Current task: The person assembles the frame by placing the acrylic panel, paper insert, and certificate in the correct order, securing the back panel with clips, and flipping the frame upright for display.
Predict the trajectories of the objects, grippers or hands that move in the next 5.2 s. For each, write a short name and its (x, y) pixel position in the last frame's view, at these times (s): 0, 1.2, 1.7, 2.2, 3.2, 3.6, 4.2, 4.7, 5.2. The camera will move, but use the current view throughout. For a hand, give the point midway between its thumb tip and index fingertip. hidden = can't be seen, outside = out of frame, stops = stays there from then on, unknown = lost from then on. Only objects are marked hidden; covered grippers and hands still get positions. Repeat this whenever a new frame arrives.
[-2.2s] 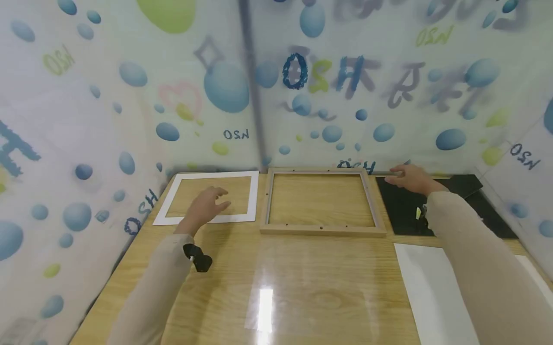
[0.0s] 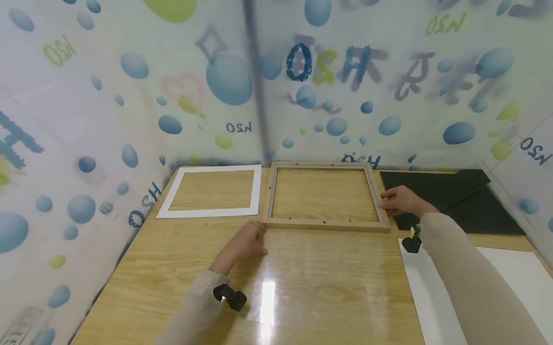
left hand: (262, 242) (263, 242) (262, 245) (262, 243) (263, 242) (262, 241) (260, 238) (257, 239) (252, 236)

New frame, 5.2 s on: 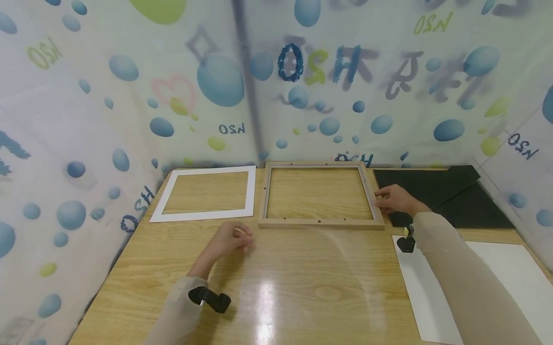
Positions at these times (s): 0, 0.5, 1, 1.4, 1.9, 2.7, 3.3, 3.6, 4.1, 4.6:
clear acrylic panel: (314, 269) (310, 259) (307, 241) (302, 225) (303, 210) (312, 195) (318, 195) stops
left hand: (247, 238) (242, 228) (242, 211) (238, 197) (236, 180) (251, 164) (262, 163) (264, 166) stops

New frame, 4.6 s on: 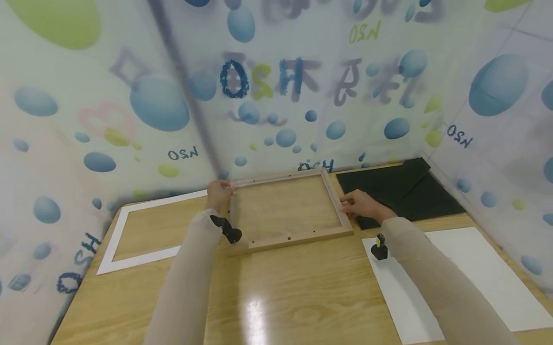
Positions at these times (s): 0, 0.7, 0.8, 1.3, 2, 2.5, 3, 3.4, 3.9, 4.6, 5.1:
left hand: (228, 188) (229, 190) (229, 191) (231, 197) (232, 195) (223, 196) (201, 203) (180, 212) (147, 226) (110, 246) (97, 260)

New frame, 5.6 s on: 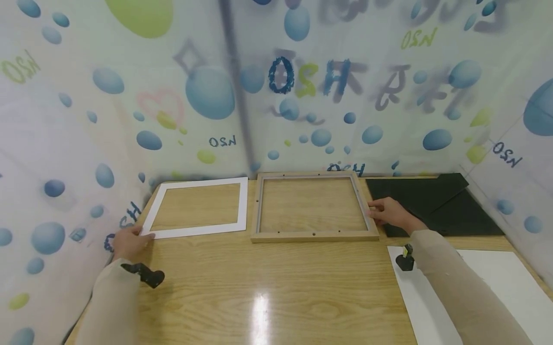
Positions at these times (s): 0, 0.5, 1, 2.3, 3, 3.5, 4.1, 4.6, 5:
white paper mat border: (200, 206) (199, 206) (199, 207) (195, 201) (190, 187) (195, 193) (235, 206) (266, 199) (283, 197)
left hand: (140, 233) (141, 233) (142, 233) (130, 229) (122, 214) (125, 227) (168, 233) (205, 223) (222, 221)

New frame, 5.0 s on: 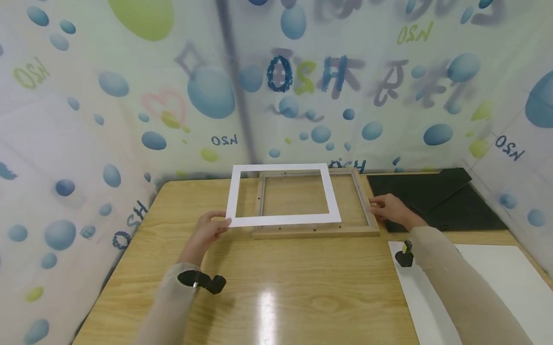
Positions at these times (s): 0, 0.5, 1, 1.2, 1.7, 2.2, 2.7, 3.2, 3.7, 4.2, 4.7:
white paper mat border: (283, 194) (299, 197) (307, 196) (310, 196) stops
left hand: (224, 217) (240, 218) (250, 216) (254, 216) (258, 215) (259, 222) (260, 220) (259, 217) (259, 220) (251, 220) (251, 222)
right hand: (364, 204) (364, 204) (364, 204) (364, 204) (364, 205) (364, 205) (364, 205) (364, 205) (364, 204) (364, 205) (385, 201)

